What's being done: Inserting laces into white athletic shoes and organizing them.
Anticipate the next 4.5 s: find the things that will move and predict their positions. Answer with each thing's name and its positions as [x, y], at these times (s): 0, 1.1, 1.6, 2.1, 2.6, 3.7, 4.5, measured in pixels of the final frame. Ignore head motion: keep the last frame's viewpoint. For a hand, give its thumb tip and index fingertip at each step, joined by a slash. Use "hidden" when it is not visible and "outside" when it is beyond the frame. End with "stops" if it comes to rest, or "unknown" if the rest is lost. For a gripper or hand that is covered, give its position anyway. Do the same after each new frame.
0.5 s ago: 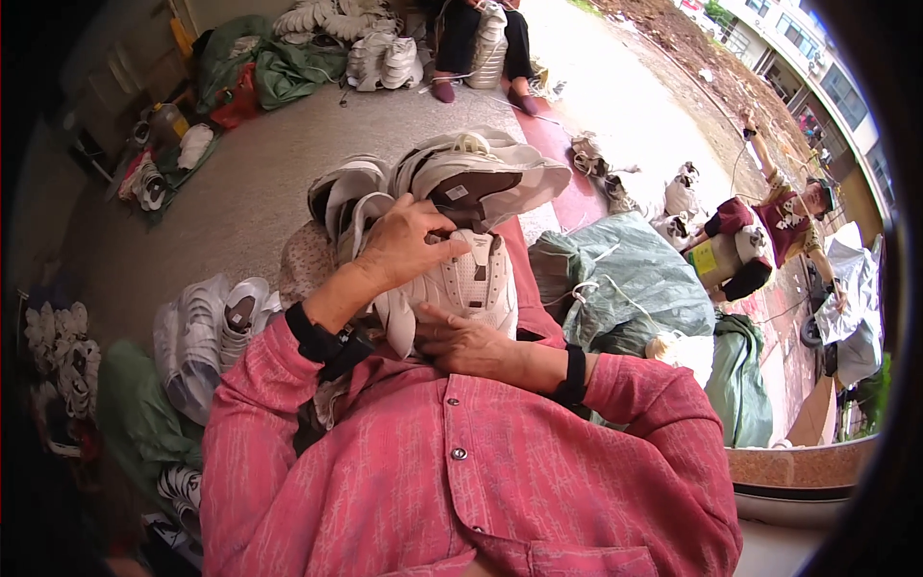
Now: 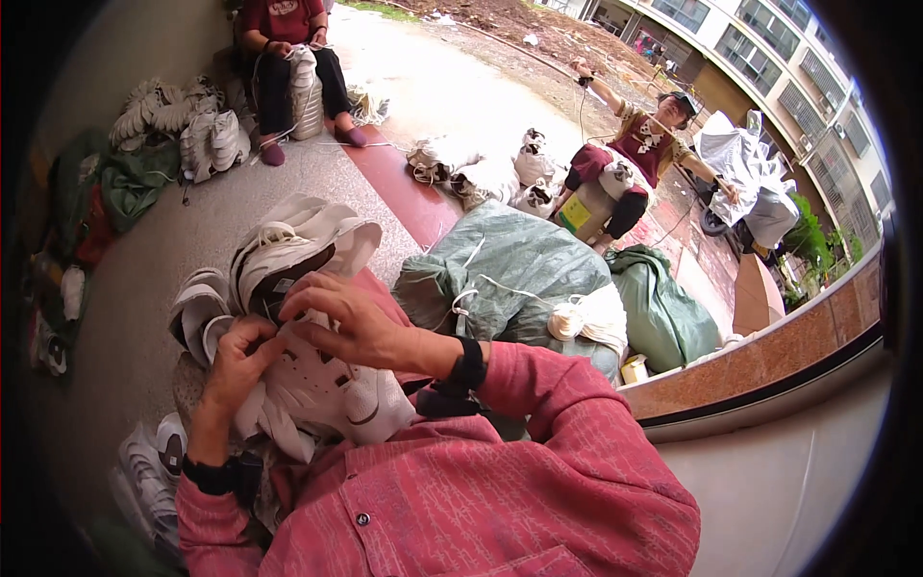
white athletic shoe upper: [339, 387] [334, 385] [340, 380] [334, 373] [340, 372] [337, 373] [325, 367]
left hand: [280, 348]/[275, 341] [289, 383]/[272, 330] [315, 386]/[284, 323] [302, 342]/[290, 335] [319, 347]/[307, 348] [297, 346]/[287, 320] [283, 348]/[284, 316]
right hand: [304, 356]/[292, 335] [307, 321]/[294, 297] [292, 319]/[285, 304] [312, 269]/[301, 283] [336, 254]/[303, 274] [300, 281]/[295, 287] [352, 450]/[333, 442]

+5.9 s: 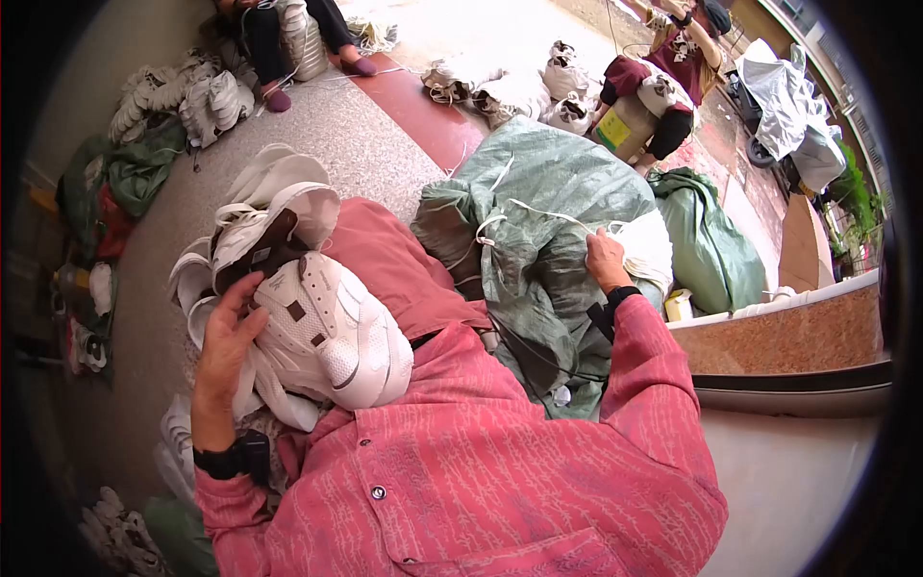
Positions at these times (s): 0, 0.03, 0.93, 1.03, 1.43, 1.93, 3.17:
white shoelace: hidden hidden hidden hidden [598, 242] [572, 257] [259, 390]
left hand: [263, 317]/[260, 278] [263, 317]/[260, 279] [268, 317]/[263, 276] [267, 316]/[262, 277] [267, 317]/[262, 279] [270, 320]/[264, 279] [139, 527]/[160, 530]
right hand: [587, 243]/[586, 240] [587, 243]/[587, 241] [600, 191]/[597, 190] [605, 223]/[604, 220] [600, 239]/[600, 237] [524, 271]/[535, 268] [335, 322]/[350, 303]

